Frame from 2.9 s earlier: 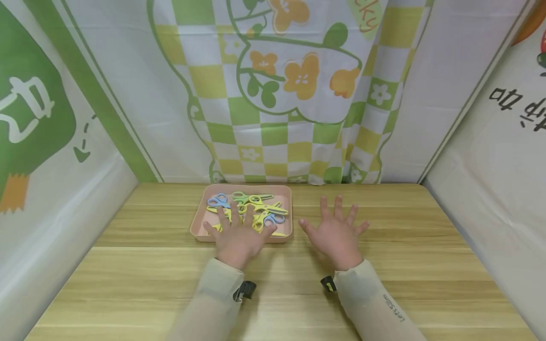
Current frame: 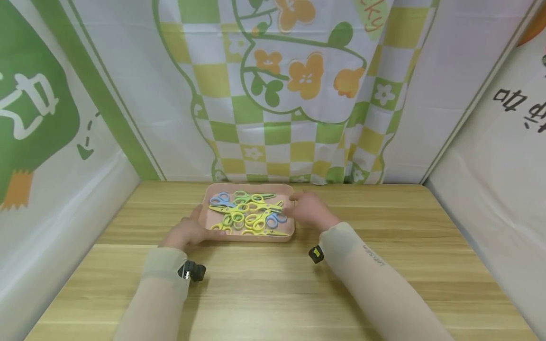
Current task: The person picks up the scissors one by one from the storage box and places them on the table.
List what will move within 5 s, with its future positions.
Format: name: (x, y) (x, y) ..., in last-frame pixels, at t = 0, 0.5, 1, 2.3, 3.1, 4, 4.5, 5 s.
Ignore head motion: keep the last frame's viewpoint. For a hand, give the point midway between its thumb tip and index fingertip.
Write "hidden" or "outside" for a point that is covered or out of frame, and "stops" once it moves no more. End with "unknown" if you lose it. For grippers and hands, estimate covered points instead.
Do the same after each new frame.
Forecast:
yellow scissors: (262, 215) (262, 215) (261, 217) (274, 213) (274, 213) (277, 209) (281, 210) (291, 204)
right hand: (277, 203) (256, 216) (257, 225) (282, 215) (282, 215) (286, 211) (289, 211) (297, 209)

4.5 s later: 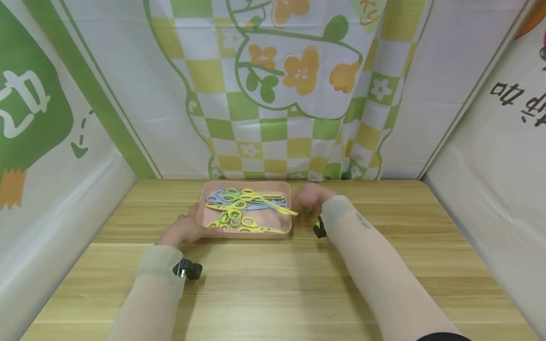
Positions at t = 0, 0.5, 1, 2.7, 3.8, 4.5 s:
yellow scissors: (278, 207) (288, 201) (308, 197) hidden (385, 217) (385, 218)
right hand: (286, 208) (294, 206) (311, 204) unknown

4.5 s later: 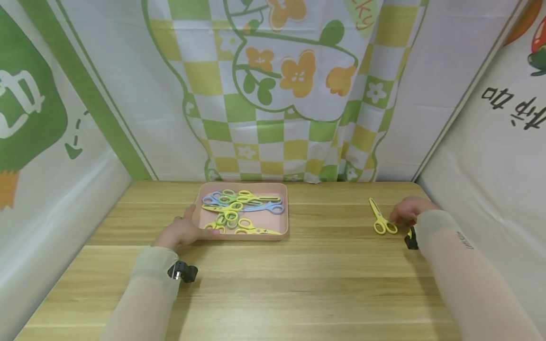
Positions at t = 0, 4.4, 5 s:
right hand: (385, 220) (363, 205) (294, 198)

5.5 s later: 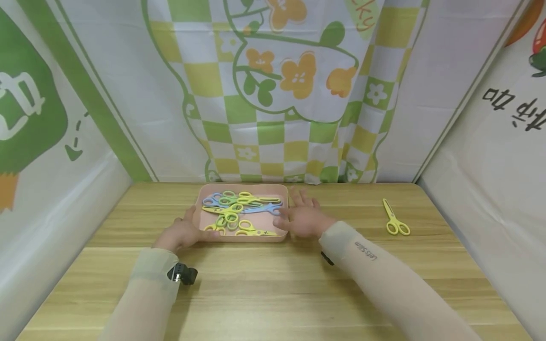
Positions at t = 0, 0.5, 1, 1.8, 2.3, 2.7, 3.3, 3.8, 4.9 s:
right hand: (269, 214) (265, 216) (264, 221) (265, 211) (266, 213) (270, 210) (272, 214) (273, 214) (279, 210)

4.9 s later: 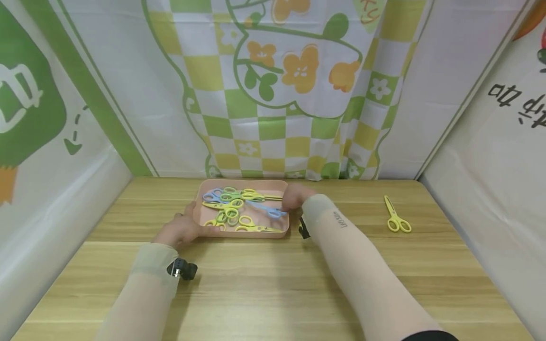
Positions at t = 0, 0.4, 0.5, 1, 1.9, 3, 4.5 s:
blue scissors: (269, 210) (271, 204) (272, 203) (272, 203) (298, 190) (338, 212) (348, 217)
right hand: (280, 207) (280, 206) (278, 205) (278, 206) (301, 203) (349, 209) (338, 219)

